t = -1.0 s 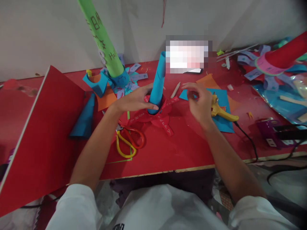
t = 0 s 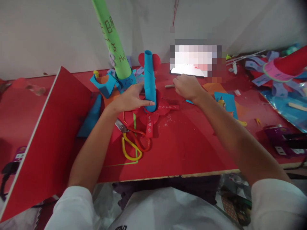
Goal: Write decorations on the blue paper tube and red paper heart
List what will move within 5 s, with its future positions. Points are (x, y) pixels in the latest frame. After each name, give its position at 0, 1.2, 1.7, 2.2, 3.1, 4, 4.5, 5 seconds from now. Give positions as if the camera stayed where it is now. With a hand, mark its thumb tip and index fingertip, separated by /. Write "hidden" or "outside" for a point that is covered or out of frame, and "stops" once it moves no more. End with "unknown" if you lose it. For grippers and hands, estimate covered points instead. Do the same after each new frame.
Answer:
blue paper tube with red heart and base: (150, 83) (161, 89) (160, 88) (163, 87) (165, 86) stops
white marker pen: (173, 86) (233, 94) (205, 93) (192, 106) (181, 109) (182, 110) (180, 111) (184, 112)
left hand: (156, 104)/(152, 94) (166, 101)/(166, 86) (167, 94)/(160, 88) (170, 90)/(161, 86) stops
right hand: (179, 87)/(177, 85) (227, 88)/(223, 101) (193, 97)/(193, 95) (191, 107)/(185, 102) (179, 112)/(174, 104) (180, 112)/(175, 105) (179, 113)/(173, 107) (182, 112)/(176, 107)

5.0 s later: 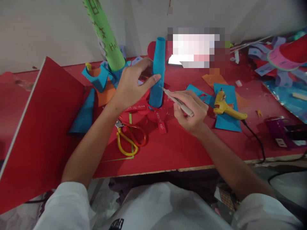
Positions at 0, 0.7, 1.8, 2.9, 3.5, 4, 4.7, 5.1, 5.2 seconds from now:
blue paper tube with red heart and base: (158, 73) (159, 73) (158, 73) (157, 70) (170, 72) (165, 66) (154, 69) (154, 72) (155, 72)
white marker pen: (178, 102) (174, 102) (173, 106) (172, 108) (200, 100) (211, 88) (201, 93) (181, 105) (177, 106)
left hand: (163, 76)/(156, 75) (164, 76)/(156, 75) (164, 76)/(156, 74) (163, 74)/(154, 70) (167, 80)/(159, 65) (171, 82)/(165, 63) (164, 76)/(156, 66) (163, 78)/(150, 75) (166, 78)/(151, 75)
right hand: (177, 102)/(170, 97) (173, 104)/(165, 98) (171, 105)/(164, 102) (170, 107)/(163, 104) (198, 101)/(194, 91) (213, 89)/(205, 81) (200, 92)/(196, 88) (179, 105)/(175, 103) (175, 105)/(171, 104)

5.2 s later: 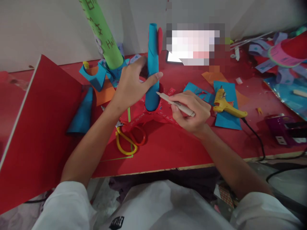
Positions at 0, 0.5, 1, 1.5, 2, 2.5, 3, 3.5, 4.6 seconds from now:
white marker pen: (176, 104) (170, 105) (169, 103) (170, 104) (172, 103) (174, 103) (174, 106) stops
right hand: (174, 103)/(170, 102) (167, 104)/(164, 103) (167, 104)/(164, 101) (168, 104)/(166, 102) (170, 103)/(167, 101) (172, 101)/(169, 100) (172, 104)/(168, 102) stops

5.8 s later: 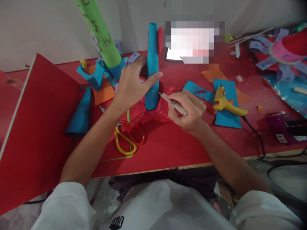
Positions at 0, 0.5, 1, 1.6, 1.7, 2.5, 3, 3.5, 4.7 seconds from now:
blue paper tube with red heart and base: (153, 68) (153, 68) (153, 68) (153, 68) (154, 68) (153, 68) (153, 68) (153, 68) (147, 54)
white marker pen: (173, 103) (173, 105) (172, 107) (164, 109) (165, 108) (171, 104) (171, 104) (170, 106) (207, 84)
left hand: (166, 73)/(149, 74) (169, 77)/(149, 74) (165, 74)/(149, 75) (164, 78)/(149, 75) (164, 78)/(149, 75) (165, 73)/(150, 75) (169, 75)/(150, 75) (168, 75)/(149, 75) (167, 63)/(146, 64)
right hand: (171, 102)/(168, 101) (171, 103)/(167, 102) (169, 105)/(166, 104) (162, 108)/(159, 105) (163, 107)/(160, 105) (169, 103)/(167, 102) (168, 103)/(166, 103) (169, 104)/(166, 104) (209, 80)/(201, 83)

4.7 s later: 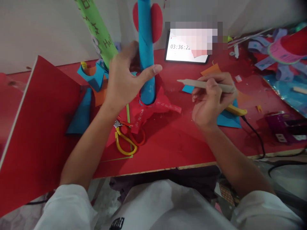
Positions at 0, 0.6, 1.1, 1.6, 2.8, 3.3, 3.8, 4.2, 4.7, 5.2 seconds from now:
blue paper tube with red heart and base: (147, 56) (146, 74) (147, 69) stops
white marker pen: (205, 85) (205, 84) (171, 107) (164, 111) (167, 110) (168, 110) (169, 110) (166, 113) stops
left hand: (165, 65)/(145, 66) (164, 87)/(156, 66) (160, 72)/(148, 64) (161, 71)/(145, 69) (156, 72)/(145, 69) (157, 72)/(146, 69) (159, 72)/(145, 69) (157, 72)/(144, 68) stops
right hand: (207, 82)/(200, 84) (207, 80)/(200, 83) (167, 106)/(164, 106) (162, 110)/(158, 110) (163, 108)/(160, 109) (165, 108)/(162, 108) (166, 108)/(163, 108) (163, 111)/(160, 111) stops

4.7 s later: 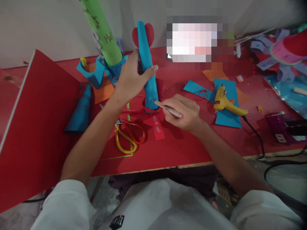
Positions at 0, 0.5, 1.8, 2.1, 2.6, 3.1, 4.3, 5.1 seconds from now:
right hand: (165, 107)/(161, 107) (167, 107)/(163, 107) (165, 107)/(162, 108) (163, 108)/(159, 108) (164, 110)/(161, 110) (166, 105)/(163, 106) (169, 105)/(168, 106) (162, 108)/(159, 108)

